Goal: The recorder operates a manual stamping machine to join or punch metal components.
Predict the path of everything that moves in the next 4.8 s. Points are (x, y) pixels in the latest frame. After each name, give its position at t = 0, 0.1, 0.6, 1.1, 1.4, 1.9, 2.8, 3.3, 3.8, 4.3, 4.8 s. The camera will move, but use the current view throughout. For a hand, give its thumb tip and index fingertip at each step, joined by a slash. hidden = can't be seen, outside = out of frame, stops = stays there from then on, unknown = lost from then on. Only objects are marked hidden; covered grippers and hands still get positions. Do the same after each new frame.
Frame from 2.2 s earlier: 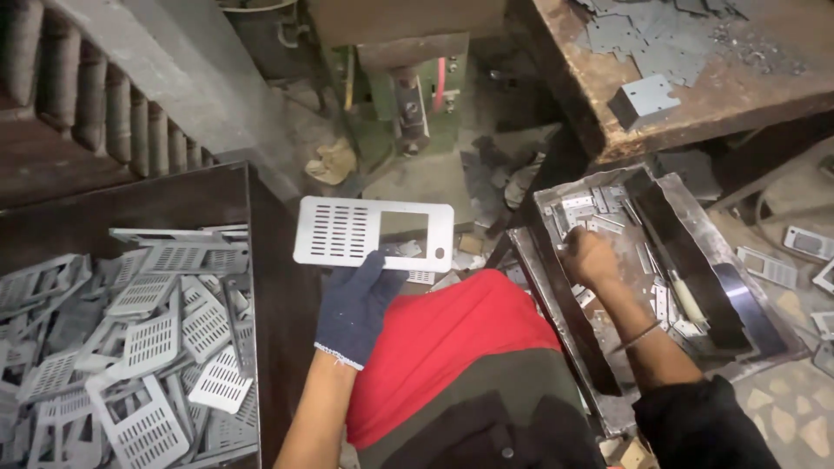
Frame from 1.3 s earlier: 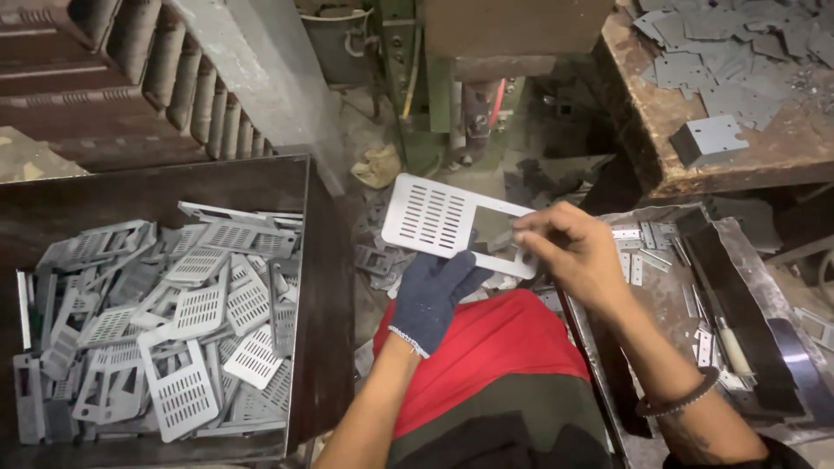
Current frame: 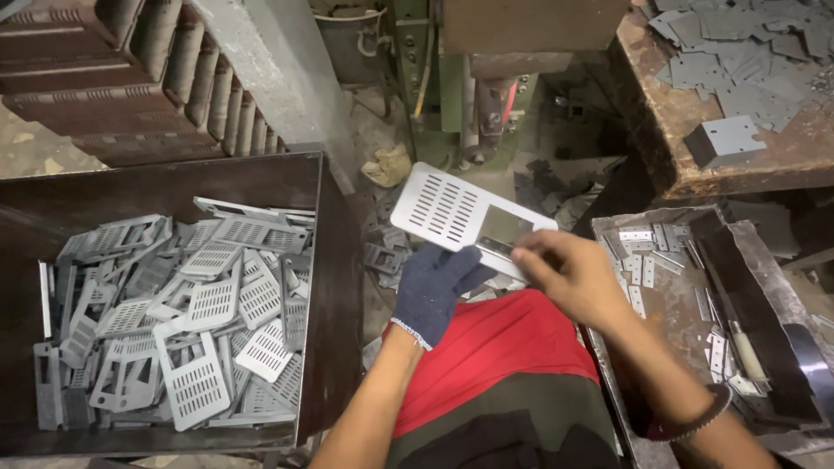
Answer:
vented metal panel: (474, 221) (463, 217) (455, 191) (455, 175) (451, 149) (459, 149) (469, 121) (473, 94) (478, 114) (487, 114) (492, 117)
small metal hinge: (496, 245) (490, 239) (488, 212) (490, 194) (484, 166) (492, 168) (501, 142) (501, 110) hidden hidden hidden
left hand: (469, 252)/(472, 239) (462, 244)/(462, 228) (441, 225)/(451, 213) (444, 212)/(450, 202) (431, 178)/(438, 170) (440, 182)/(444, 174) (443, 175)/(451, 149) (460, 102)/(463, 101) (457, 137)/(460, 113) (444, 111)/(441, 93) (434, 104)/(443, 104)
right hand: (520, 255)/(521, 249) (542, 237)/(553, 217) (536, 234)/(530, 225) (545, 220)/(536, 204) (539, 194)/(537, 192) (546, 197)/(545, 188) (552, 172)/(553, 169) (552, 127)/(563, 133) (555, 125)/(568, 133) (573, 126)/(573, 131) (577, 135)/(579, 136)

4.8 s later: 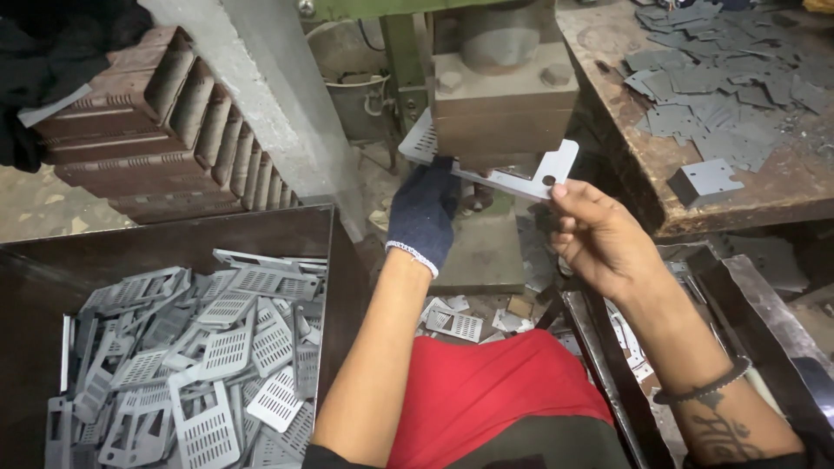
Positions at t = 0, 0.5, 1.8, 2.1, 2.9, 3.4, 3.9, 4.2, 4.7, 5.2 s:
vented metal panel: (485, 176) (452, 161) (436, 404) (470, 276) (503, 256) (505, 251) (506, 250) (534, 246) (511, 167) (501, 182)
small metal hinge: hidden hidden hidden (455, 296) (478, 277) (479, 270) (480, 268) (500, 265) (480, 187) (474, 191)
small notched metal cover plate: (710, 176) (710, 176) (713, 173) (536, 254) (505, 284) (506, 278) (506, 277) (528, 276) (510, 197) (507, 198)
left hand: (433, 166)/(441, 165) (417, 162)/(413, 142) (406, 443)/(409, 422) (441, 320)/(449, 300) (480, 301)/(491, 283) (478, 297)/(486, 280) (477, 295)/(486, 279) (494, 292)/(505, 272) (476, 213)/(488, 204) (475, 211)/(479, 193)
right hand: (560, 190)/(562, 190) (532, 180)/(528, 184) (682, 194)/(737, 178) (536, 292)/(559, 228) (537, 264)/(528, 254) (539, 261)/(531, 254) (539, 262)/(534, 253) (567, 262)/(560, 251) (545, 181)/(540, 174) (542, 174)/(540, 169)

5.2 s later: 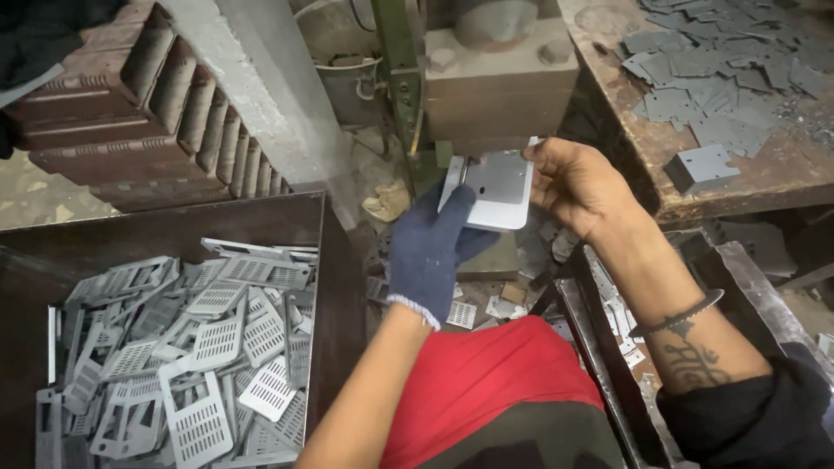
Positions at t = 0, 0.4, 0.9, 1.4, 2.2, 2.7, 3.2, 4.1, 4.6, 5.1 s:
vented metal panel: (493, 163) (494, 156) (489, 157) (490, 155) (497, 146) (498, 141) (495, 152) hidden hidden hidden
small metal hinge: (464, 172) (463, 173) (462, 173) (462, 163) (468, 159) (471, 156) hidden hidden hidden hidden
small notched metal cover plate: (496, 179) (496, 178) (493, 178) (495, 165) (499, 163) (502, 158) (504, 163) hidden hidden hidden
vented metal panel: (296, 339) (296, 339) (296, 339) (296, 339) (296, 339) (296, 339) (296, 339) (296, 339) (296, 339) (272, 292)
left hand: (464, 192)/(470, 174) (468, 208)/(459, 174) (465, 208)/(463, 179) (464, 190)/(461, 165) (467, 193)/(467, 170) (469, 186)/(466, 158) (469, 180)/(458, 155) (314, 263)/(311, 249) (289, 348)/(271, 341) (259, 324)/(251, 309)
right hand: (535, 154)/(533, 150) (534, 153)/(528, 146) (530, 158)/(526, 150) (534, 142)/(540, 138) (535, 142)/(527, 137) (541, 135)/(536, 132) (540, 125)/(531, 126) (631, 284)/(604, 264) unknown

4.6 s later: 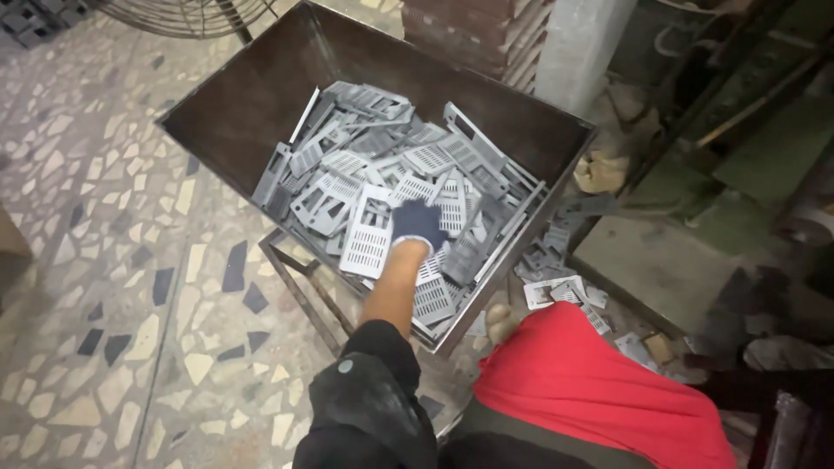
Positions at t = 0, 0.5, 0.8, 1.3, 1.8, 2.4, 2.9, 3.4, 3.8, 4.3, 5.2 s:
vented metal panel: (478, 240) (492, 176) (588, 231) (669, 262) (685, 296) (666, 283) (694, 278) (701, 285) (697, 274) (713, 247) (715, 247)
small metal hinge: hidden hidden hidden hidden hidden outside (800, 333) (740, 319) (729, 312) (747, 282) (754, 284)
left hand: (450, 230)/(439, 214) (462, 194)/(465, 178) (535, 195)/(550, 193) (650, 259)/(684, 223) (678, 333)/(691, 315) (656, 315)/(676, 292) (683, 315)/(703, 297) (684, 326)/(699, 317) (684, 312)/(695, 307) (701, 280)/(710, 272) (718, 272)/(717, 255)

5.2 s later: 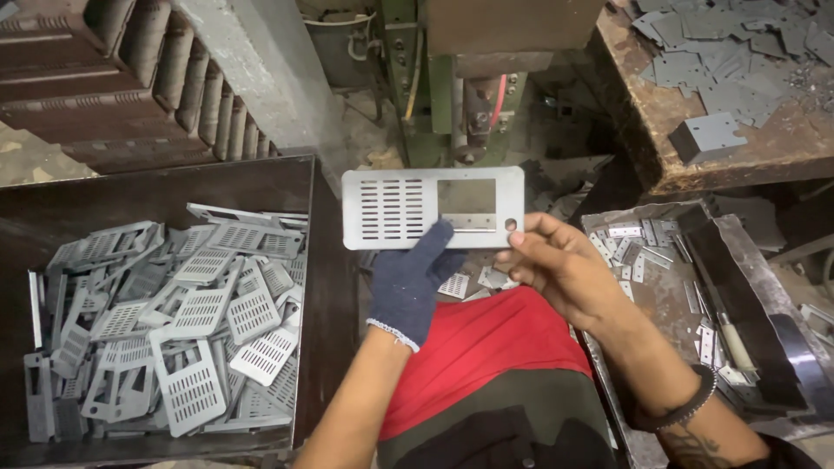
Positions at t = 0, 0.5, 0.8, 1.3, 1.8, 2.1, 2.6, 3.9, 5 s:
vented metal panel: (434, 208) (439, 199) (440, 198) (440, 196) (443, 183) (443, 164) (457, 89) (465, 99) (436, 101)
small metal hinge: (469, 221) (475, 211) (476, 209) (477, 205) (481, 193) (479, 174) (492, 95) (506, 99) hidden
left hand: (442, 229)/(437, 214) (433, 221)/(430, 203) (436, 224)/(429, 203) (437, 223)/(430, 201) (437, 212)/(433, 193) (430, 190)/(421, 171) (440, 101)/(444, 109) (418, 105)/(422, 101) (404, 150)/(394, 108)
right hand: (520, 236)/(514, 233) (530, 225)/(525, 221) (532, 222)/(526, 217) (533, 218)/(527, 214) (542, 208)/(536, 203) (548, 191)/(542, 187) (558, 110)/(548, 101) (569, 101)/(566, 101) (539, 111)/(528, 114)

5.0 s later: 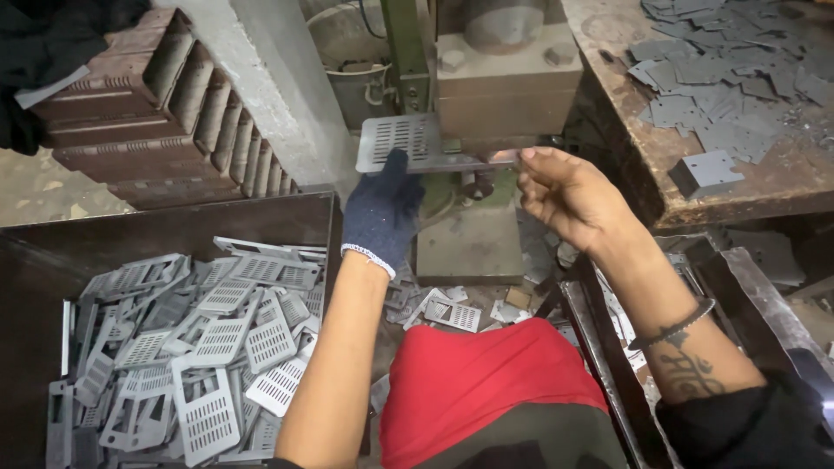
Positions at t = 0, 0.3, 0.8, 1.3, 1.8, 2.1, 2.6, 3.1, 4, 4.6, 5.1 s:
vented metal panel: (440, 147) (442, 146) (435, 170) (448, 400) (438, 373) (484, 271) (518, 226) (519, 242) (519, 243) (522, 243) (529, 199)
small metal hinge: hidden hidden hidden hidden (419, 384) (465, 285) (490, 237) (489, 256) (489, 257) (492, 257) (492, 210)
small notched metal cover plate: (711, 168) (711, 168) (711, 168) (722, 174) (725, 174) (587, 193) (522, 245) (515, 266) (512, 266) (514, 266) (519, 225)
left hand: (413, 190)/(403, 154) (413, 161)/(416, 165) (401, 198)/(403, 200) (437, 396)/(435, 367) (402, 401)/(411, 384) (445, 307)/(451, 294) (479, 263)/(490, 251) (478, 280)/(484, 262) (478, 283)/(485, 266) (479, 282)/(486, 266) (482, 246)/(486, 226)
right hand: (533, 154)/(523, 156) (614, 168)/(612, 169) (699, 185)/(760, 170) (693, 198)/(752, 178) (700, 192)/(749, 177) (583, 221)/(613, 180) (522, 285)/(545, 228) (545, 257)/(544, 242) (546, 258)/(544, 244) (550, 258)/(549, 245) (563, 211)/(565, 195)

